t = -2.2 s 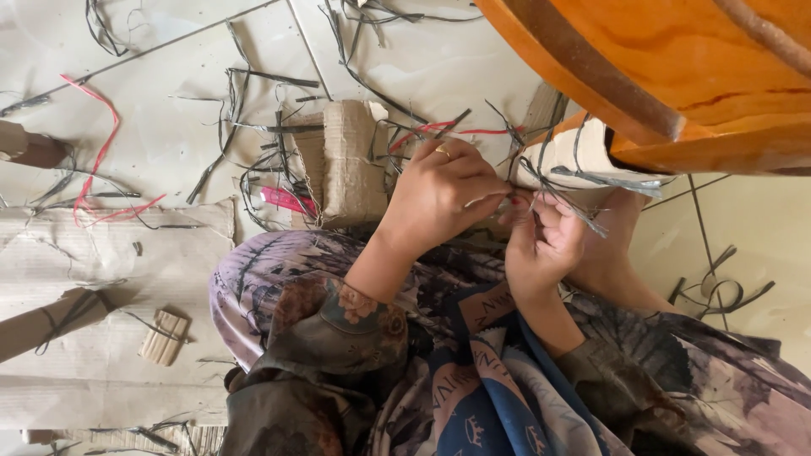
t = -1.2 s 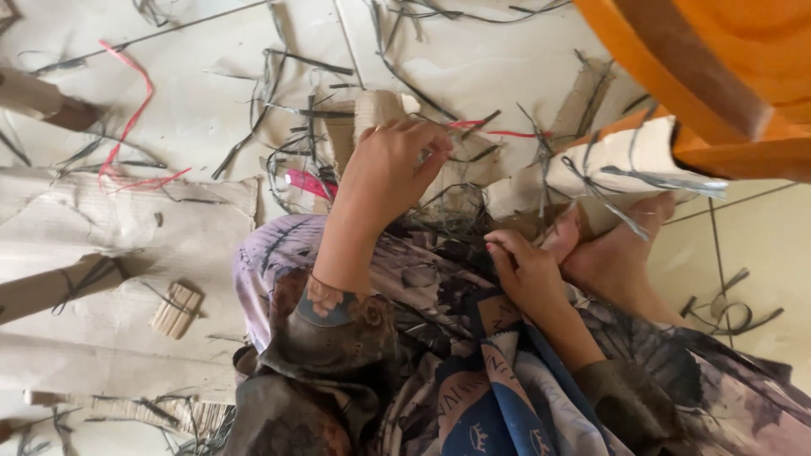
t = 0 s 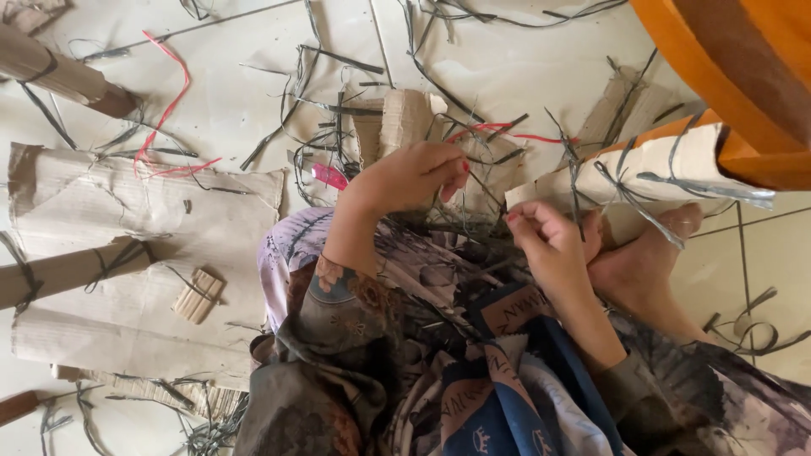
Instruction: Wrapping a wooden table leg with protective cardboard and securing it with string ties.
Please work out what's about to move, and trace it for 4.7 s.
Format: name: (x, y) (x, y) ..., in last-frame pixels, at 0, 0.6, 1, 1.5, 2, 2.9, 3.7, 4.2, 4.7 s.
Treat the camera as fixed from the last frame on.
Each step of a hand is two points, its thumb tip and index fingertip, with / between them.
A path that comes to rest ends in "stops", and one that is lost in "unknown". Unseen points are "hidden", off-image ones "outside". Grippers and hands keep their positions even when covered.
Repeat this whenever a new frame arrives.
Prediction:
curled cardboard piece: (398, 124) (398, 124) (398, 124) (398, 124) (398, 124) (398, 124) (286, 96) (273, 92) (273, 92)
flat cardboard piece: (488, 175) (488, 175) (488, 175) (488, 175) (488, 175) (488, 175) (359, 130) (347, 126) (347, 126)
pink utility knife: (329, 176) (329, 176) (329, 176) (329, 176) (329, 176) (329, 176) (224, 141) (206, 134) (206, 134)
dark string tie: (484, 193) (465, 197) (477, 202) (493, 208) (510, 216) (557, 244) (643, 201) (536, 185) (538, 229)
left hand: (458, 165)/(459, 189) (429, 140)/(432, 150) (467, 182)/(495, 184) (482, 176)/(484, 177) (496, 221)/(500, 218) (488, 168)/(494, 167) (435, 181)/(419, 168) (514, 187)/(527, 177) (506, 221)/(510, 222)
right hand: (513, 215)/(506, 217) (510, 251)/(503, 245) (454, 253)/(452, 224) (469, 247)/(466, 222) (507, 221)/(512, 200) (639, 278)/(632, 266) (650, 208)/(651, 201) (588, 182)/(585, 174) (575, 219)/(577, 218)

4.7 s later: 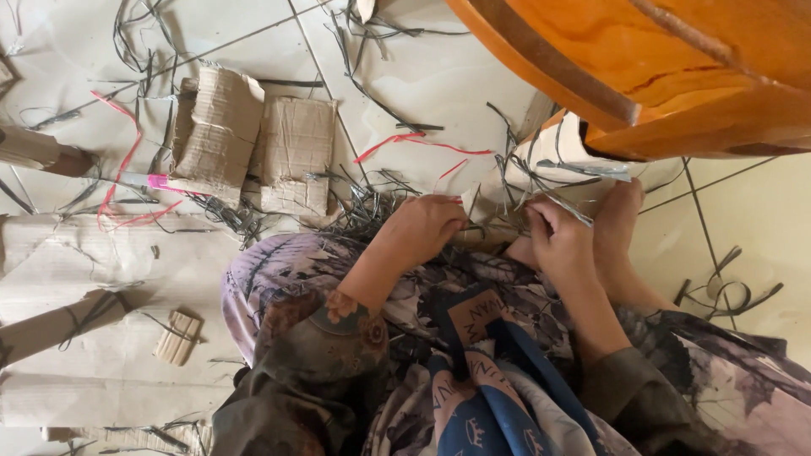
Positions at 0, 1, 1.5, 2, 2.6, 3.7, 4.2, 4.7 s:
dark string tie: (492, 225) (500, 206) (491, 210) (483, 201) (482, 212) (511, 207) stops
left hand: (460, 222)/(465, 222) (500, 215)/(499, 220) (484, 195)/(488, 197) (479, 188)/(479, 189) (480, 222)/(482, 227) (501, 211)/(503, 216) (496, 210)/(489, 207) (503, 215)/(504, 210)
right hand: (525, 211)/(527, 209) (508, 217)/(503, 205) (508, 211)/(496, 210) (496, 202)/(491, 211) (487, 214)/(485, 216) (528, 193)/(535, 197) (529, 194)/(537, 197) (536, 187)/(535, 194)

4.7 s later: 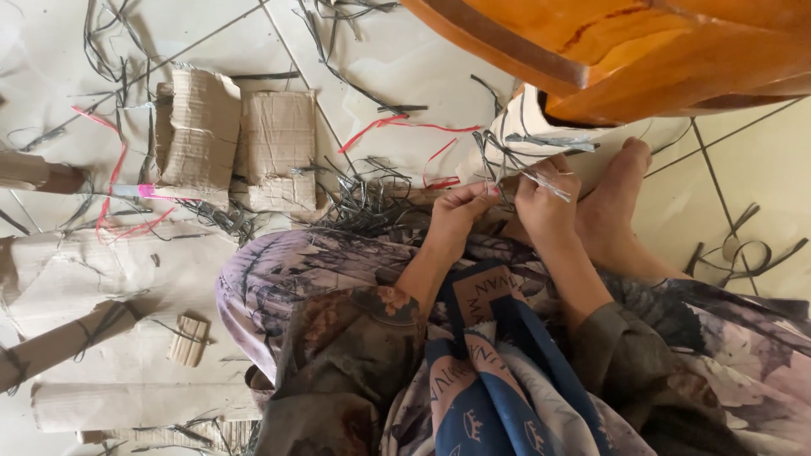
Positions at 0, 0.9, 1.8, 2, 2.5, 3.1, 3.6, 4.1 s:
left hand: (495, 194)/(496, 188) (506, 186)/(505, 187) (498, 188)/(494, 199) (505, 185)/(500, 198) (495, 187)/(497, 201) (493, 194)/(494, 204) stops
right hand: (527, 161)/(526, 169) (511, 207)/(508, 207) (520, 180)/(529, 182) (514, 175)/(523, 172) (516, 185)/(533, 164) (504, 179)/(534, 164) (506, 189)/(504, 182) (504, 184)/(507, 182)

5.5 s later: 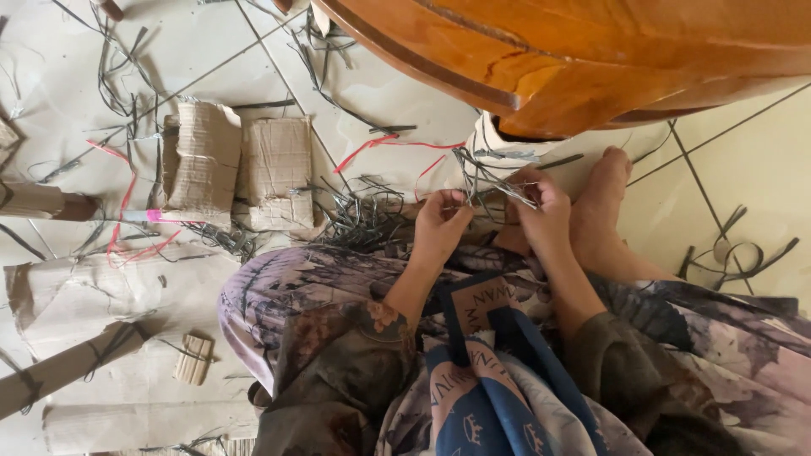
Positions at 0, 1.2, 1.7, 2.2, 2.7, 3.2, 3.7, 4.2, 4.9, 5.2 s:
round wooden table: (570, 53) outside outside outside outside outside (656, 4) (658, 26) outside outside
tied cardboard leg wrap: (501, 146) (544, 143) (664, 108) (681, 145) (693, 145) (639, 174) (620, 184) (645, 165) hidden hidden
red plastic string: (390, 141) (390, 141) (390, 141) (390, 141) (390, 141) (361, 152) (349, 159) stops
left hand: (468, 211)/(464, 201) (415, 168)/(415, 152) (457, 179)/(458, 165) (486, 194)/(496, 180) (504, 147)/(500, 148) (421, 202)/(418, 192) (434, 186)/(440, 174) (474, 183)/(465, 165) (417, 144)/(417, 133) (395, 106)/(382, 53)
right hand: (507, 192)/(514, 179) (474, 161)/(529, 169) (557, 162)/(586, 141) (581, 173)/(592, 163) (588, 170)/(593, 164) (581, 174)/(590, 163) (594, 159)/(610, 143) (597, 214)/(608, 219) outside (595, 50)/outside

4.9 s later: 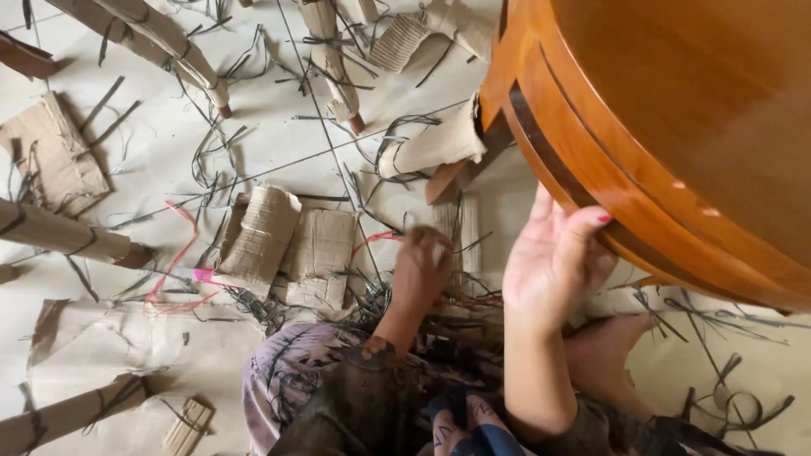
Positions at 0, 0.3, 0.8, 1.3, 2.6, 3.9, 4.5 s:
round wooden table: (672, 139) (693, 132) (693, 145) (747, 182) (680, 206) (797, 180) (768, 152)
long corrugated cardboard sleeve: (433, 146) (433, 146) (433, 191) (490, 201) (397, 212) (715, 387) (769, 374)
left hand: (447, 255)/(449, 246) (437, 225)/(433, 184) (429, 230)/(426, 220) (459, 277)/(442, 258) (412, 281)/(401, 281) (529, 96)/(558, 112) (480, 138)/(511, 122)
right hand: (606, 205)/(633, 167) (612, 242)/(622, 214) (650, 296)/(663, 240) (772, 370)/(760, 318) (462, 338)/(467, 306) (679, 348)/(778, 365) (701, 294)/outside

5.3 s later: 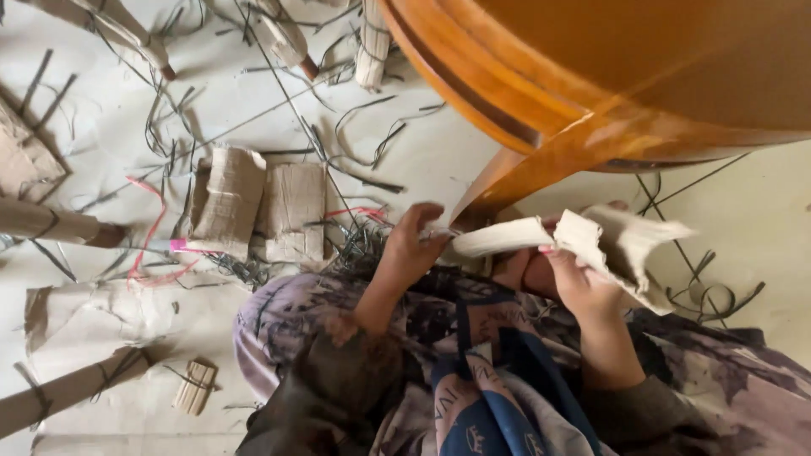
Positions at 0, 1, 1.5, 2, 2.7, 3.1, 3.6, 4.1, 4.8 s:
round wooden table: (621, 79) (621, 79) (621, 79) (621, 79) (621, 79) (621, 79) outside outside outside
long corrugated cardboard sleeve: (577, 243) (516, 190) (499, 202) (491, 171) (500, 174) (489, 180) (499, 194) (500, 199) (498, 206)
small folded cardboard pad: hidden (487, 243) (497, 237) (487, 233) (515, 255) (490, 259) stops
left hand: (443, 240)/(438, 210) (457, 245)/(438, 215) (498, 268)/(489, 237) (488, 269)/(477, 241) (513, 282)/(520, 245) (406, 142)/(418, 121) (419, 79)/(442, 53) (423, 110)/(443, 84) (409, 119)/(428, 96)
right hand: (542, 244)/(564, 226) (523, 179)/(553, 187) (502, 206)/(545, 197) (492, 175)/(524, 168) (503, 181)/(525, 162) (516, 184)/(538, 184) (503, 202)/(520, 194) (509, 209)/(518, 193) (510, 207)/(519, 191)

